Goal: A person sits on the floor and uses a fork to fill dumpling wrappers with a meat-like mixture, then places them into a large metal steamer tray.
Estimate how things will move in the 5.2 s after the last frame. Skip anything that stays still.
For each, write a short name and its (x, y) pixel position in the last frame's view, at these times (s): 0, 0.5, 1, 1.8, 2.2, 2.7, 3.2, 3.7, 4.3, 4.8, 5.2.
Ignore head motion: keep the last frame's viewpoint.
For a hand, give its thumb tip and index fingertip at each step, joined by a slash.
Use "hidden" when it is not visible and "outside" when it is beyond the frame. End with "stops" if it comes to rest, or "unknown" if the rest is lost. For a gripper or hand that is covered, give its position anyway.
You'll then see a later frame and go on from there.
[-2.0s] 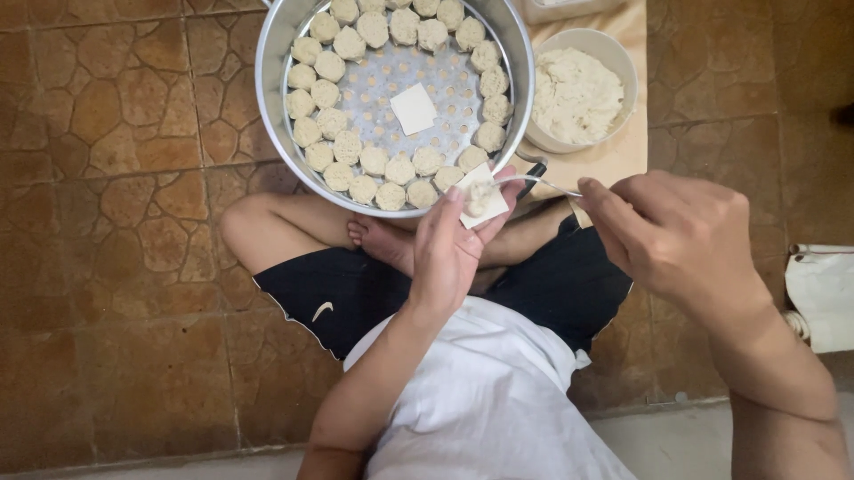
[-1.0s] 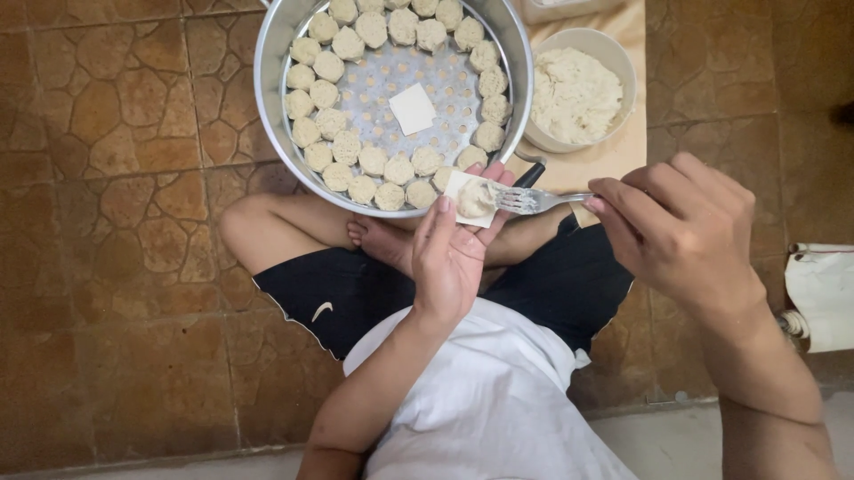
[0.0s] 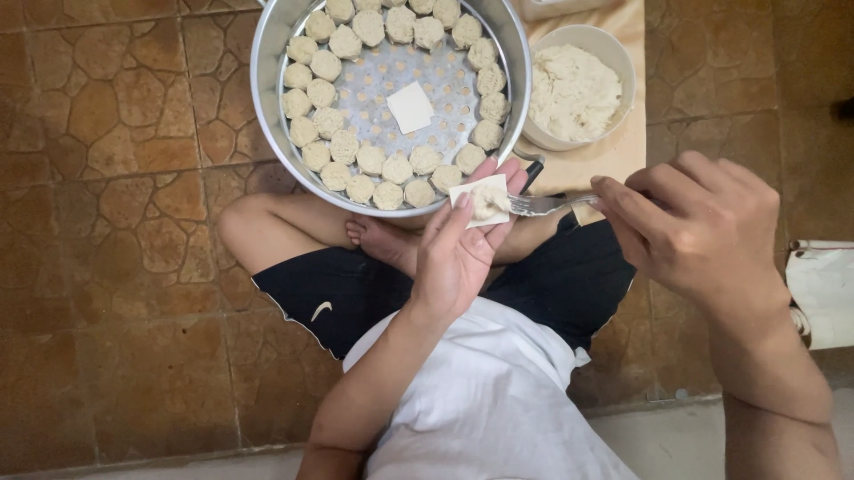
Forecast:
left hand: (471, 197)/(495, 160) (472, 195)/(502, 169) (468, 189)/(500, 175) (466, 192)/(494, 168) (458, 195)/(486, 167) (472, 198)/(501, 167) (466, 188)/(507, 177) (478, 193)/(505, 174) (472, 208)/(498, 175) stops
right hand: (597, 177)/(602, 190) (602, 173)/(609, 190) (608, 171)/(600, 184) (599, 183)/(597, 175) (600, 178)/(610, 189) (596, 188)/(598, 195) (595, 182)/(621, 199) (619, 168)/(616, 197) (632, 186)/(609, 191) (626, 180)/(613, 192) (621, 172)/(628, 204)

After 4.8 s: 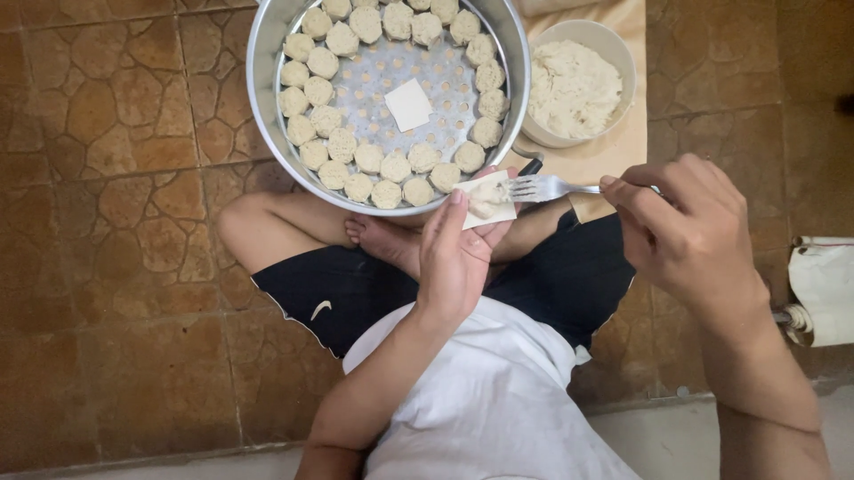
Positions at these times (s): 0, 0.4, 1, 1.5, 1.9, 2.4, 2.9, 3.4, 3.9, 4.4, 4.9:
left hand: (461, 193)/(493, 168) (464, 202)/(493, 168) (468, 206)/(493, 168) (465, 194)/(497, 172) (467, 189)/(493, 166) (462, 197)/(496, 167) (460, 200)/(501, 166) (485, 209)/(509, 181) (471, 193)/(500, 173) (475, 194)/(503, 170) (483, 195)/(512, 172)
right hand: (626, 178)/(613, 189) (621, 169)/(628, 202) (631, 184)/(600, 186) (632, 175)/(601, 183) (638, 189)/(599, 184) (635, 194)/(605, 193) (624, 194)/(602, 198) (621, 181)/(618, 197) (647, 201)/(606, 192) (651, 185)/(627, 197) (645, 191)/(626, 205)

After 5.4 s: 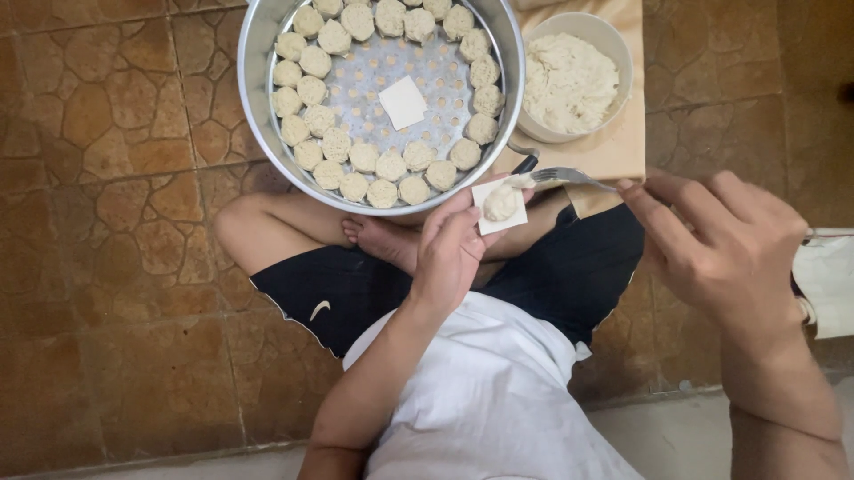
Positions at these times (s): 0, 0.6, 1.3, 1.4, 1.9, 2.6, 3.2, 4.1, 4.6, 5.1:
left hand: (482, 210)/(507, 174) (461, 188)/(493, 165) (445, 127)/(466, 113) (447, 122)/(469, 111) stops
right hand: (629, 174)/(625, 188) (667, 184)/(663, 204) (638, 75)/(637, 75) (626, 64)/(617, 71) (595, 67)/(601, 76) (590, 63)/(585, 69) (593, 59)/(588, 72) (602, 58)/(602, 61) (622, 47)/(624, 53) (612, 49)/(595, 78)

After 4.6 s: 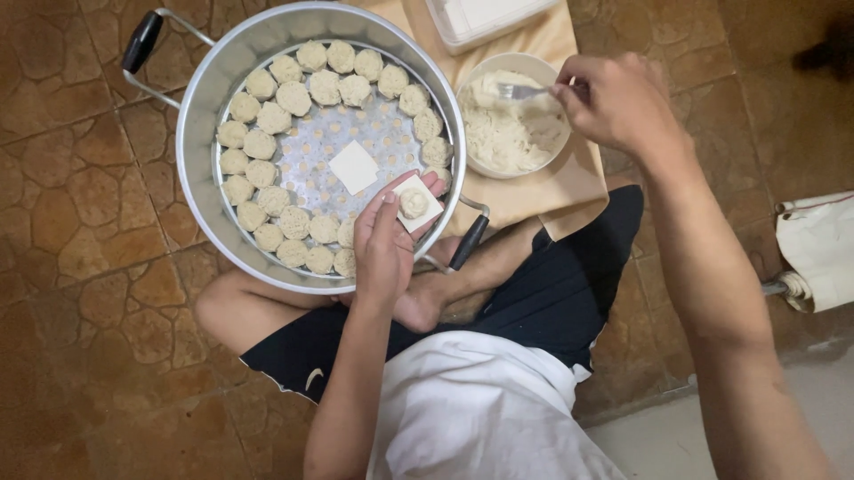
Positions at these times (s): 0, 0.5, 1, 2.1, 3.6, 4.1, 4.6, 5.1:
left hand: (396, 194)/(417, 174) (395, 195)/(418, 174) (396, 196)/(419, 175) (393, 195)/(416, 175) (393, 199)/(412, 176) (404, 218)/(418, 189) (386, 246)/(402, 210) (385, 269)/(406, 242)
right hand: (558, 88)/(562, 91) (548, 92)/(538, 121) (528, 104)/(536, 116) (524, 98)/(537, 115) (561, 101)/(572, 114) (528, 178)/(528, 181) (521, 209)/(501, 216) (515, 222)/(502, 233)

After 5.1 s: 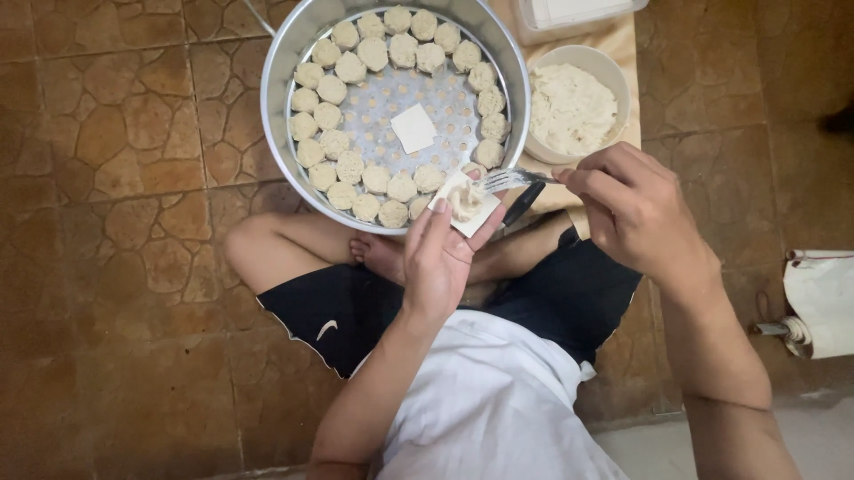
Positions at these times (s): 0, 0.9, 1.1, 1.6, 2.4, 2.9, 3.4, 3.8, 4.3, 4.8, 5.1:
left hand: (446, 202)/(470, 182) (450, 222)/(479, 181) (452, 207)/(486, 178) (445, 212)/(489, 179) (472, 212)/(491, 184) (465, 228)/(489, 194) (461, 210)/(489, 184) (449, 211)/(475, 181) (461, 211)/(497, 188) (449, 209)/(480, 182) (457, 208)/(490, 184)
right hand: (582, 173)/(568, 182) (609, 175)/(588, 190) (603, 186)/(588, 204) (613, 191)/(594, 202) (635, 176)/(607, 193) (611, 203)/(589, 208) (636, 200)/(589, 198) (630, 203)/(590, 202) (623, 198)/(592, 205) (614, 202)/(586, 209) (637, 201)/(589, 205)

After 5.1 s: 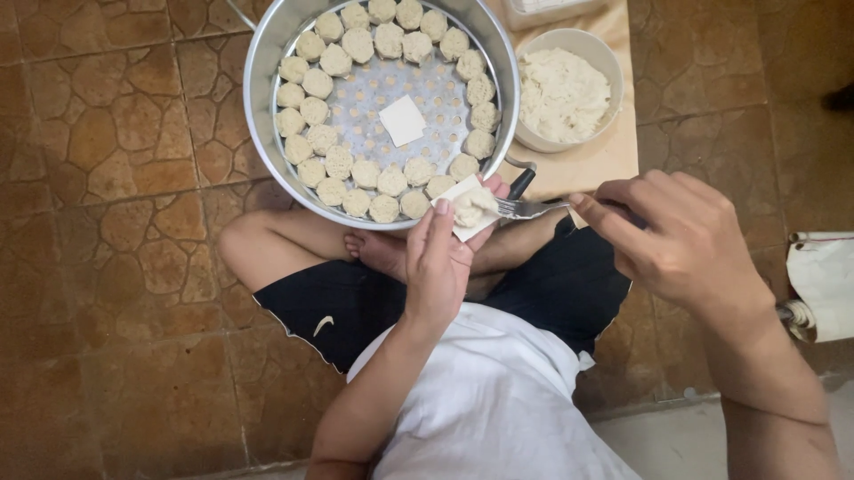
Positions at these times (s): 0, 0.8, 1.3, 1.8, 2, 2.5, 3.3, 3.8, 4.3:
left hand: (445, 201)/(479, 176) (448, 204)/(479, 179) (459, 205)/(492, 185) (446, 211)/(476, 180) (454, 202)/(484, 179) (456, 202)/(489, 177) (477, 221)/(509, 200) (455, 205)/(468, 200) (459, 206)/(477, 192)
right hand: (628, 190)/(579, 195) (614, 186)/(581, 198) (634, 194)/(592, 195) (623, 200)/(588, 197) (628, 198)/(585, 196) (625, 199)/(589, 202) (619, 190)/(605, 196) (630, 206)/(600, 202) (639, 207)/(600, 204)

